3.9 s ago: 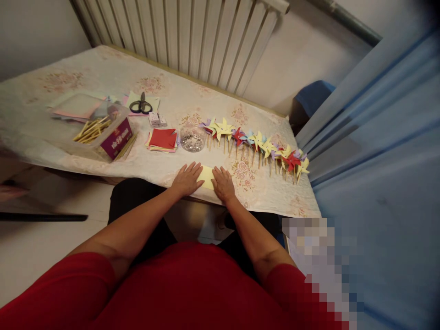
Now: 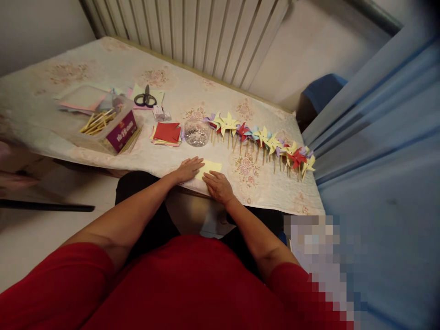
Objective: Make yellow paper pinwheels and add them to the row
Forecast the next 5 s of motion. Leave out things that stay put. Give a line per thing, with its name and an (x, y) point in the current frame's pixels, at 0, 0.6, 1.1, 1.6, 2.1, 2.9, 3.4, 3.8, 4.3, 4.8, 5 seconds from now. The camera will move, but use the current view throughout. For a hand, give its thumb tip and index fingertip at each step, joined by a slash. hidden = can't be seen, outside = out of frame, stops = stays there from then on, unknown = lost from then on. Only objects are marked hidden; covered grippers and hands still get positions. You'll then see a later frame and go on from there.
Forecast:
yellow paper square for pinwheel: (208, 171) (208, 171) (208, 171) (208, 171) (208, 171) (208, 171) (208, 171) (208, 171) (206, 170) (208, 168) (213, 157)
left hand: (199, 170)/(206, 164) (201, 175)/(206, 165) (201, 175)/(205, 164) (201, 175)/(205, 165) (199, 175)/(203, 166) (207, 179)/(210, 169) (206, 178)/(209, 166) (207, 178)/(207, 164) (198, 164)/(198, 161) (203, 165)/(202, 166) (210, 158)/(206, 159)
right hand: (208, 185)/(200, 178) (209, 185)/(204, 178) (216, 187)/(211, 180) (211, 180)/(208, 173) (212, 178)/(209, 171) (213, 179)/(209, 171) (213, 179)/(209, 171) (213, 179)/(209, 171) (213, 179)/(209, 172) (220, 175)/(221, 165) (226, 172)/(228, 164)

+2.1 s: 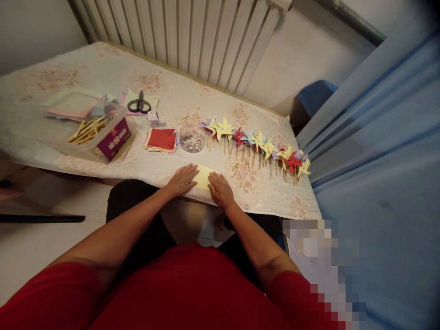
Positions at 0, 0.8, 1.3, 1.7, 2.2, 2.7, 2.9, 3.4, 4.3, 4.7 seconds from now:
yellow paper square for pinwheel: (203, 178) (203, 178) (203, 178) (203, 178) (203, 177) (206, 176) (211, 165) stops
left hand: (196, 182)/(199, 172) (204, 185)/(207, 176) (203, 185)/(206, 172) (204, 185)/(203, 170) (194, 170)/(194, 167) (200, 171)/(199, 173) (206, 164)/(202, 165) (210, 161)/(210, 160) stops
right hand: (209, 185)/(206, 178) (210, 185)/(206, 177) (210, 185)/(206, 177) (210, 185)/(206, 178) (210, 186)/(206, 178) (217, 181)/(218, 171) (223, 178)/(225, 170) (225, 171)/(222, 170) (216, 168)/(217, 167) (217, 168)/(218, 167)

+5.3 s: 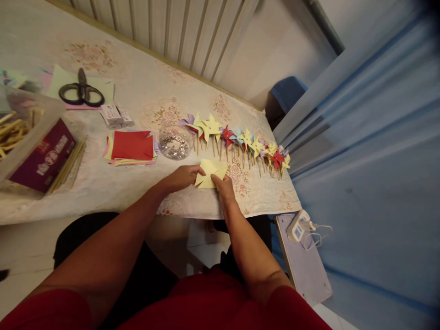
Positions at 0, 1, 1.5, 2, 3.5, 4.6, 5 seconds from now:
left hand: (199, 180)/(205, 176) (205, 175)/(203, 177) (203, 178)/(202, 180) (203, 178)/(202, 179) (202, 178)/(203, 181) (208, 179)/(209, 175) (206, 179)/(208, 175)

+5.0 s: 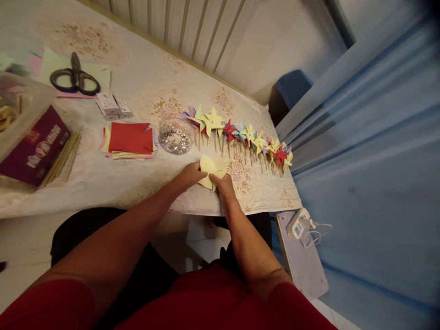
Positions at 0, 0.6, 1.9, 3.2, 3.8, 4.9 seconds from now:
right hand: (209, 175)/(209, 171) (211, 174)/(215, 168) (211, 173)/(209, 178) (210, 173)/(210, 177) (224, 167)/(224, 164) (210, 180)/(209, 179)

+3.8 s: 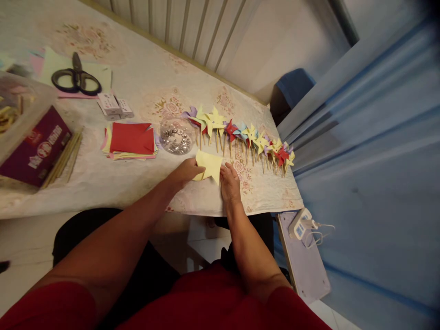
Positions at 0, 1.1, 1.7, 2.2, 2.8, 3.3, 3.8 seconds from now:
yellow paper square for pinwheel: (208, 167) (211, 179) (211, 169) (209, 169) stops
left hand: (208, 171)/(210, 166) (208, 183)/(211, 179) (213, 171)/(213, 167) (211, 170)/(212, 165) stops
right hand: (226, 168)/(225, 164) (212, 181)/(211, 179) (211, 168)/(211, 165) (208, 169)/(210, 166) (214, 175)/(215, 170) (215, 179)/(209, 176) (211, 177)/(209, 179)

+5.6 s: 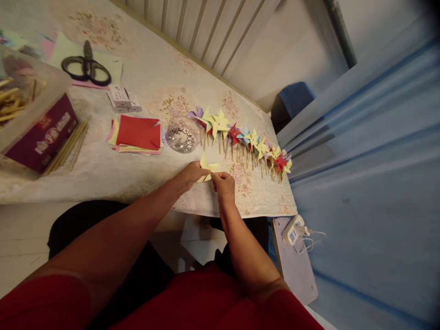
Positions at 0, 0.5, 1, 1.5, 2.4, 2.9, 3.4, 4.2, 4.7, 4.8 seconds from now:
yellow paper square for pinwheel: (209, 171) (213, 176) (213, 179) (214, 171) (212, 172) stops

